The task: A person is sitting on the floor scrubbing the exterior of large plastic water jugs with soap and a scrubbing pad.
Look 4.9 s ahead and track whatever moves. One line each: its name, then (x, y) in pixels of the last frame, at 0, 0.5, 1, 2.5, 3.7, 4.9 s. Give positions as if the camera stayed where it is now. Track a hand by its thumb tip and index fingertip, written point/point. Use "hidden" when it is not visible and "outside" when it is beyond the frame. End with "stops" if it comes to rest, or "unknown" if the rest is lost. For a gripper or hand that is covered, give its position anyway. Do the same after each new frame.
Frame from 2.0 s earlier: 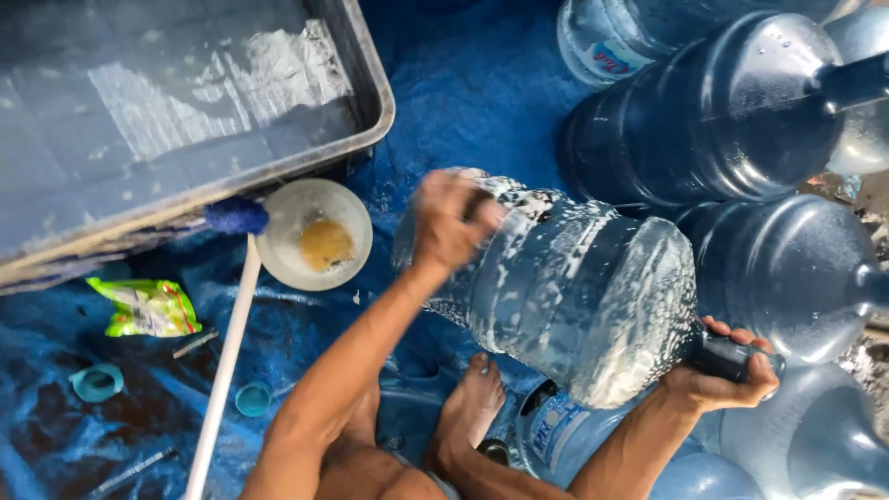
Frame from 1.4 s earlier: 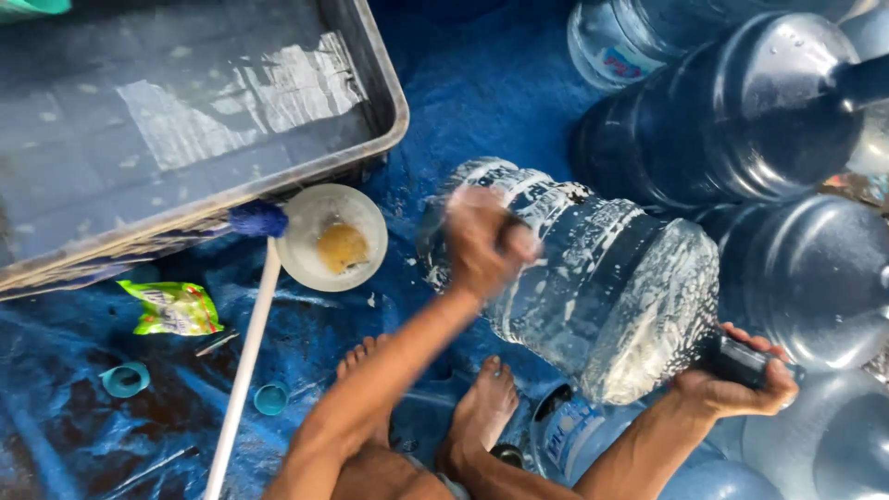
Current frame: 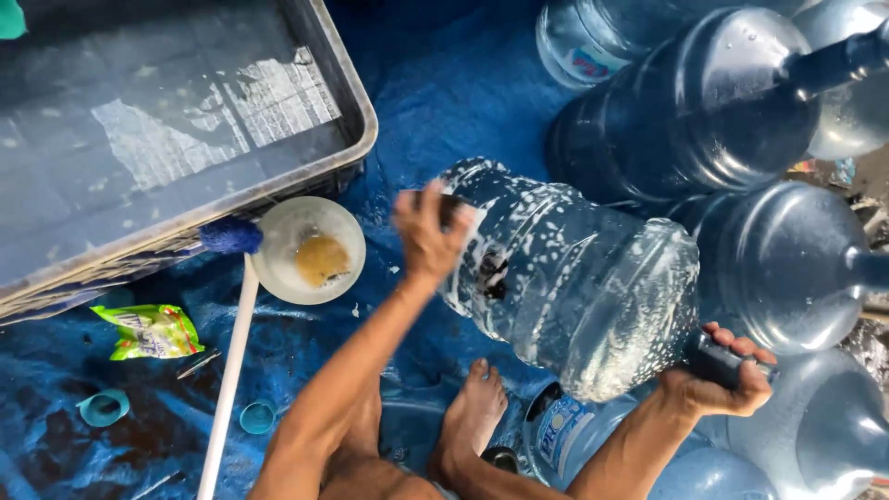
large soapy clear plastic water jug: (576, 282) (574, 290) (567, 295) (572, 302) (579, 298) (582, 308)
dark brown scrubbing pad: (450, 212) (432, 241) (453, 203) (456, 204) (450, 233) (433, 282)
left hand: (477, 213)/(454, 185) (458, 245)/(430, 208) (480, 222)/(457, 188) (475, 222)/(454, 195) (474, 246)/(453, 204) (468, 280)/(441, 235)
right hand: (759, 368)/(769, 350) (774, 366)/(770, 349) (757, 364)/(758, 353) (775, 362)/(777, 345) stops

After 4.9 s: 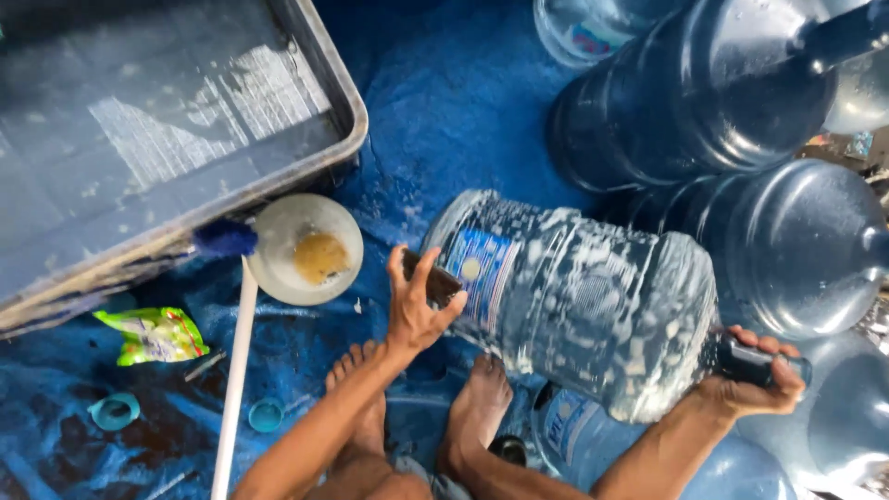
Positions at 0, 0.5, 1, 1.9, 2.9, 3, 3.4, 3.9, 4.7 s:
large soapy clear plastic water jug: (583, 301) (584, 282) (582, 274) (577, 275) (574, 275) (581, 278) (574, 284) (565, 293) (560, 293)
dark brown scrubbing pad: (432, 279) (430, 277) (461, 277) (483, 188) (459, 293) (455, 276) (461, 262) (446, 287) (501, 214)
left hand: (468, 277)/(439, 230) (466, 283)/(440, 238) (494, 281)/(466, 230) (507, 207)/(493, 173) (468, 292)/(447, 258) (464, 274)/(442, 238) (486, 256)/(461, 213) (473, 273)/(454, 230) (518, 233)/(514, 192)
right hand: (782, 362)/(790, 346) (790, 345)/(788, 334) (786, 338)/(785, 330) (785, 334)/(785, 325) (763, 370)/(767, 359) (759, 374)/(773, 360) (774, 369)/(779, 352) (769, 360)/(785, 333) (765, 355)/(779, 329)

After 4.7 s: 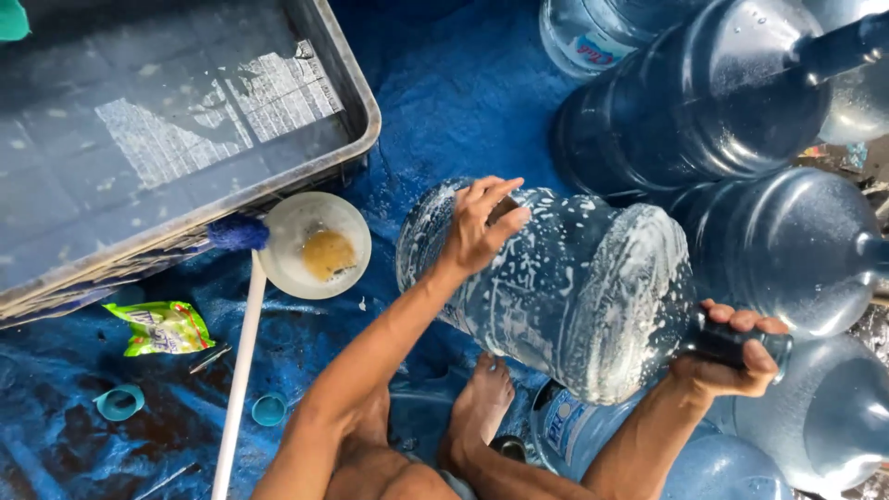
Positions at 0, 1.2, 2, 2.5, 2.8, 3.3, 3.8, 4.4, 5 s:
large soapy clear plastic water jug: (558, 289) (555, 276) (558, 261) (557, 266) (552, 279) (546, 278) (541, 287) (544, 278) (550, 281)
dark brown scrubbing pad: (500, 210) (550, 195) (510, 298) (508, 314) (557, 194) (561, 186) (513, 223) (541, 214) (504, 214)
left hand: (517, 227)/(512, 189) (569, 213)/(558, 177) (546, 304)/(526, 243) (539, 324)/(520, 271) (575, 217)/(566, 172) (577, 209)/(567, 163) (539, 248)/(527, 191) (558, 236)/(552, 185) (511, 229)/(530, 173)
right hand: (759, 345)/(772, 319) (750, 326)/(759, 308) (740, 317)/(749, 307) (737, 328)/(746, 316) (736, 342)/(750, 319) (726, 343)/(740, 318) (717, 358)/(742, 335) (721, 353)/(741, 327) (736, 346)/(752, 327)

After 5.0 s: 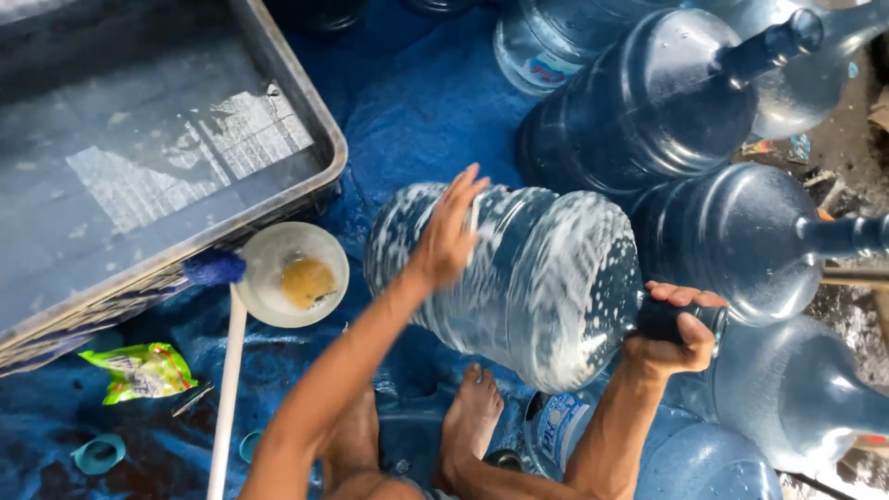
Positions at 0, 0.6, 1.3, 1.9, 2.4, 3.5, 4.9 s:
large soapy clear plastic water jug: (517, 281) (514, 289) (504, 300) (509, 290) (518, 274) (529, 279) (535, 303)
dark brown scrubbing pad: (465, 222) (485, 230) (473, 212) (511, 237) (475, 278) (435, 316) (413, 221)
left hand: (474, 236)/(484, 182) (484, 246)/(503, 187) (480, 204)/(488, 175) (527, 242)/(540, 192) (496, 273)/(496, 215) (447, 306)/(449, 265) (418, 235)/(410, 196)
right hand: (691, 319)/(702, 300) (691, 323)/(701, 297) (682, 318)/(689, 288) (693, 310)/(697, 285) (704, 300)/(709, 279) (718, 300)/(717, 288) (732, 318)/(740, 301)

